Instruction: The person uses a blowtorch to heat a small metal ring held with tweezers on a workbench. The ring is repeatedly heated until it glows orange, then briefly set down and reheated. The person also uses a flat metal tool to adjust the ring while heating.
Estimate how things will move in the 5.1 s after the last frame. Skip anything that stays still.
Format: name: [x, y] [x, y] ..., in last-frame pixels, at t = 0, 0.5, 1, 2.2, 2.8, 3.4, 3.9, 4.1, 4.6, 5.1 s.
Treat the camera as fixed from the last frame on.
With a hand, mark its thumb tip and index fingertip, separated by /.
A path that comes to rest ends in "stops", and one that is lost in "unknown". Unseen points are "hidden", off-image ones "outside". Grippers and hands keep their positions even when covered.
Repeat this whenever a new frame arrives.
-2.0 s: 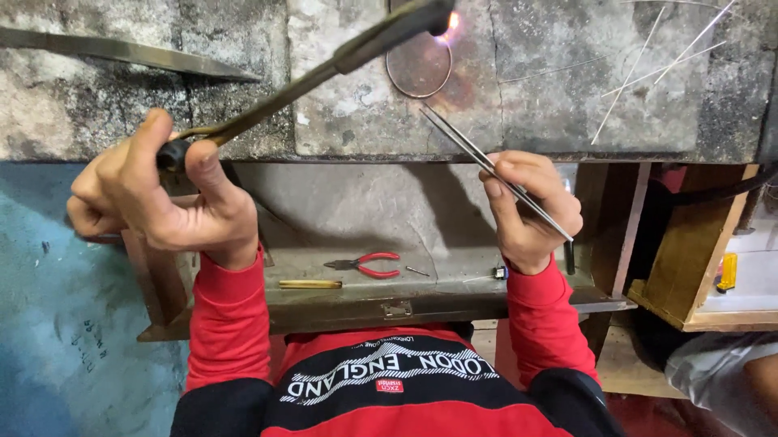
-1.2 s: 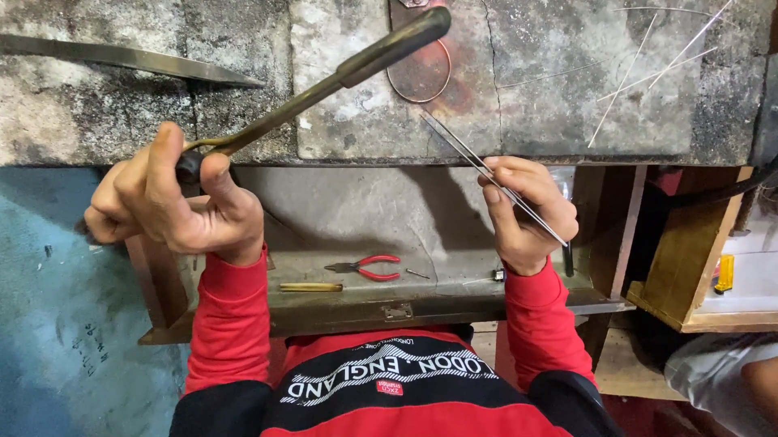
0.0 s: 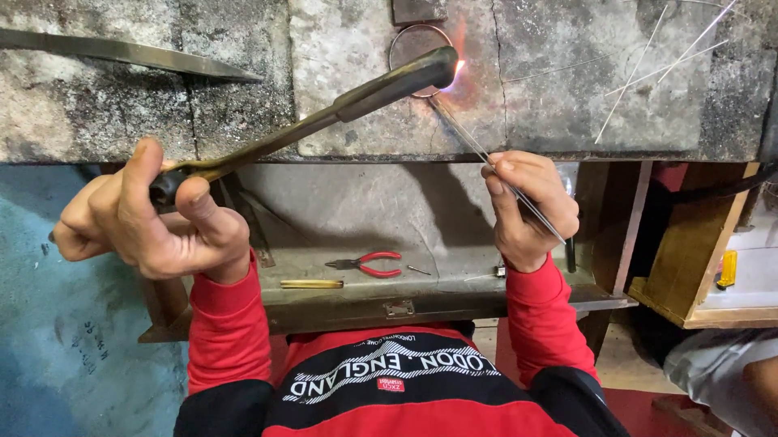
brass gas blowtorch: [286, 136] [274, 145] [261, 147] [311, 113] [302, 109] [301, 130] [277, 140] [258, 144] [284, 115] [279, 103]
left hand: [189, 192]/[154, 147] [182, 200]/[145, 159] [171, 202]/[138, 161] [213, 180]/[168, 142] [210, 178]/[165, 140] [201, 186]/[161, 142] [174, 199]/[134, 155] [152, 200]/[119, 156] [186, 185]/[134, 141] [183, 175]/[126, 127]

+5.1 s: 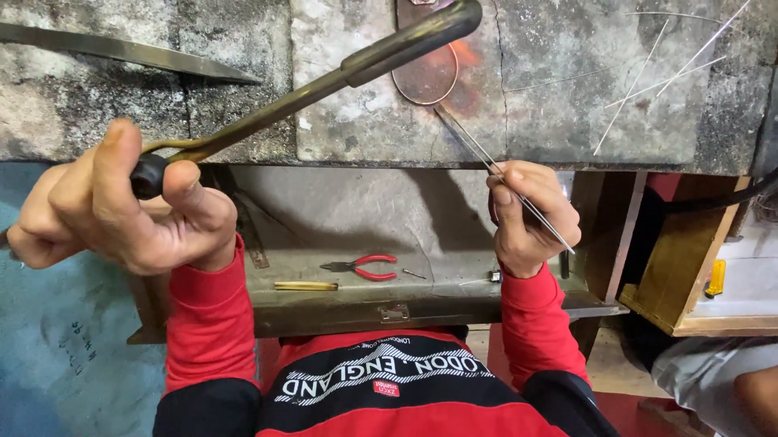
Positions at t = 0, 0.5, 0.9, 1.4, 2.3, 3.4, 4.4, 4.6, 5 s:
brass gas blowtorch: [282, 108] [254, 110] [234, 121] [235, 132] [239, 121] [248, 148] [279, 140] [269, 146] [272, 149]
left hand: [182, 180]/[123, 129] [152, 189]/[98, 142] [130, 199]/[78, 153] [120, 206]/[79, 160] [134, 195]/[88, 150] [125, 208]/[82, 156] [176, 189]/[142, 145] [165, 197]/[132, 153] [167, 204]/[129, 154]

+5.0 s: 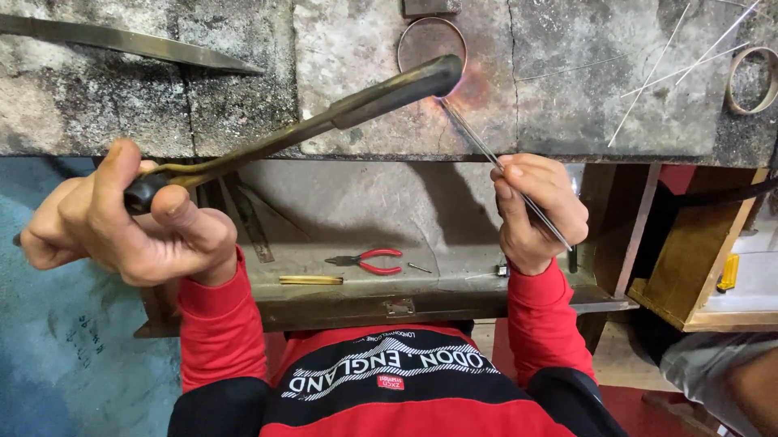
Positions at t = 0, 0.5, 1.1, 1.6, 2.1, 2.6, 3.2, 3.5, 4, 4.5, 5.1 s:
brass gas blowtorch: [275, 142] [303, 129] [274, 145] [303, 140] [177, 102] [169, 86] [200, 94] [252, 125] [273, 149] [219, 107] [200, 102]
long steel tweezers: [506, 174] [505, 174] [507, 173] [507, 173] [545, 143] [530, 144] [545, 211] [532, 215] [505, 198] outside outside
thin metal ring: [432, 55] [432, 55] [432, 55] [432, 55] [432, 55] [433, 65] [485, 104] [471, 110] [439, 94] hidden hidden
left hand: [167, 201]/[128, 148] [198, 197]/[161, 147] [177, 202]/[141, 157] [225, 190]/[181, 153] [133, 175]/[83, 139] [110, 175]/[83, 139] [118, 190]/[89, 147] [157, 204]/[131, 157] [168, 214]/[141, 167] [148, 188]/[123, 149] [136, 188]/[112, 163]
right hand: [501, 180]/[510, 175] [502, 181]/[509, 176] [506, 183]/[513, 175] [503, 178]/[513, 176] [547, 147]/[554, 135] [522, 135]/[522, 130] [547, 232]/[554, 255] [531, 234]/[538, 253] [505, 211]/[507, 220] outside outside

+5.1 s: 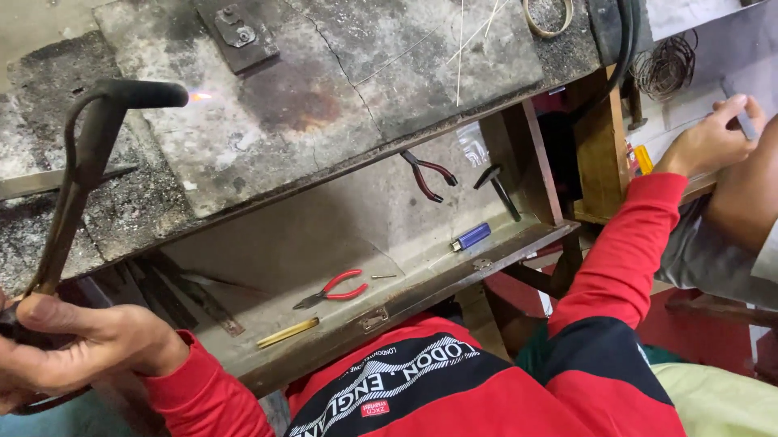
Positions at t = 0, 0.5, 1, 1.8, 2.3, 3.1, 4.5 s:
brass gas blowtorch: [66, 212] [71, 220] [74, 220] [78, 221] [70, 202] [123, 193] [165, 188]
long steel tweezers: [738, 112] [640, 68] [629, 65] [444, 145] [373, 144] [375, 137] [371, 170]
wide metal band ring: [548, 12] [548, 12] [548, 12] [382, 54] [292, 92] [268, 95] [268, 95]
left hand: [23, 308]/[0, 297] [27, 314]/[42, 311] unknown
right hand: [746, 100]/[740, 96] [636, 56]/[643, 49] [625, 48]/[629, 41] [449, 169]/[454, 179] [362, 133]/[361, 133] [376, 141]/[376, 129] [374, 175]/[375, 168]

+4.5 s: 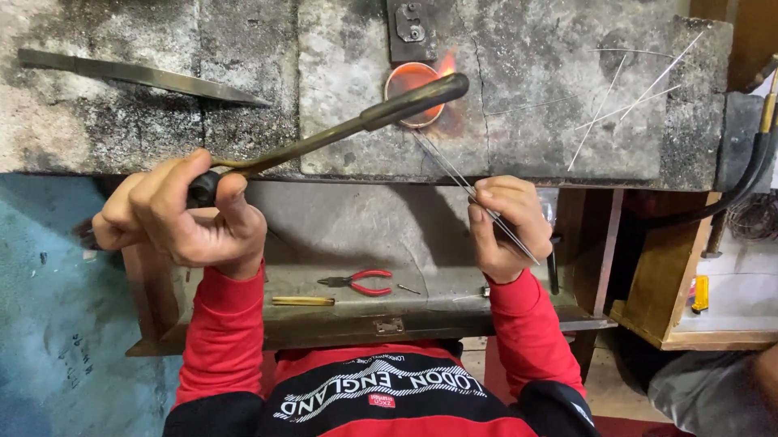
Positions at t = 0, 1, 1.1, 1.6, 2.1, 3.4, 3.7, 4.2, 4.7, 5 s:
brass gas blowtorch: [314, 142] [238, 141] [250, 151] [233, 127] [306, 138] [242, 168] [255, 144] [300, 129] [267, 113] [302, 139]
long steel tweezers: [477, 198] [481, 195] [480, 197] [478, 196] [478, 196] [480, 199] [480, 200] [478, 198] [514, 185] [514, 183]
left hand: [232, 188]/[199, 159] [152, 192]/[132, 170] [161, 196]/[142, 172] [154, 179]/[135, 160] [219, 186]/[187, 153] [156, 231]/[117, 190] [170, 210]/[134, 172] [214, 184]/[194, 148] [196, 170]/[185, 140] [217, 186]/[200, 147]
right hand: [477, 203]/[482, 198] [482, 205]/[487, 198] [477, 204]/[483, 198] [474, 197]/[476, 197] [475, 201]/[479, 198] [482, 210]/[487, 201] [481, 210]/[487, 201] [479, 208]/[485, 201] [518, 194]/[524, 187] [520, 192]/[523, 184]

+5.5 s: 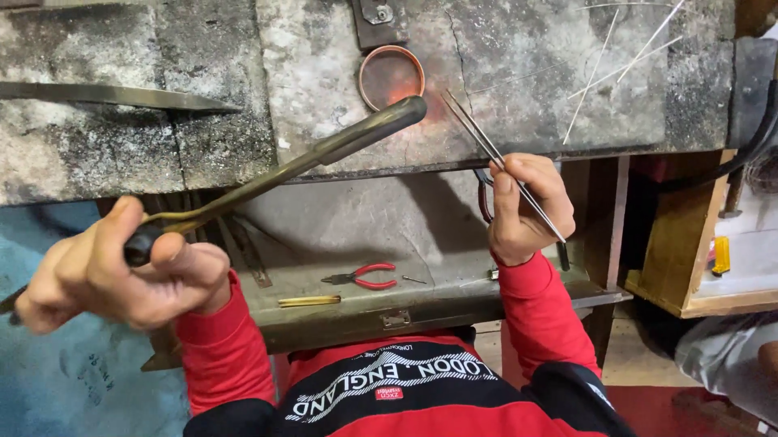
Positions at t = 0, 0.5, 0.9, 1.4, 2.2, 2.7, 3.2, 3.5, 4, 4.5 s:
brass gas blowtorch: [259, 186] [281, 170] [296, 147] [267, 139] [271, 118] [223, 154] [241, 146] [220, 158] [228, 179] [195, 167]
long steel tweezers: [504, 168] [505, 169] [507, 169] [498, 175] [509, 168] [507, 171] [505, 167] [505, 167] [496, 180] [469, 186]
left hand: [170, 251]/[127, 203] [158, 229]/[106, 171] [177, 203]/[124, 148] [177, 195]/[121, 164] [162, 179]/[93, 143] [100, 214]/[56, 179] [130, 217]/[75, 177] [105, 230]/[69, 194] [119, 239]/[98, 203] [95, 235]/[88, 200]
right hand: [506, 174]/[512, 167] [506, 174]/[510, 168] [506, 172]/[511, 166] [497, 179]/[501, 173] [508, 171]/[511, 165] [507, 171]/[511, 166] [507, 170]/[511, 164] [506, 169]/[511, 165] [493, 185]/[501, 176] [467, 189]/[475, 187]

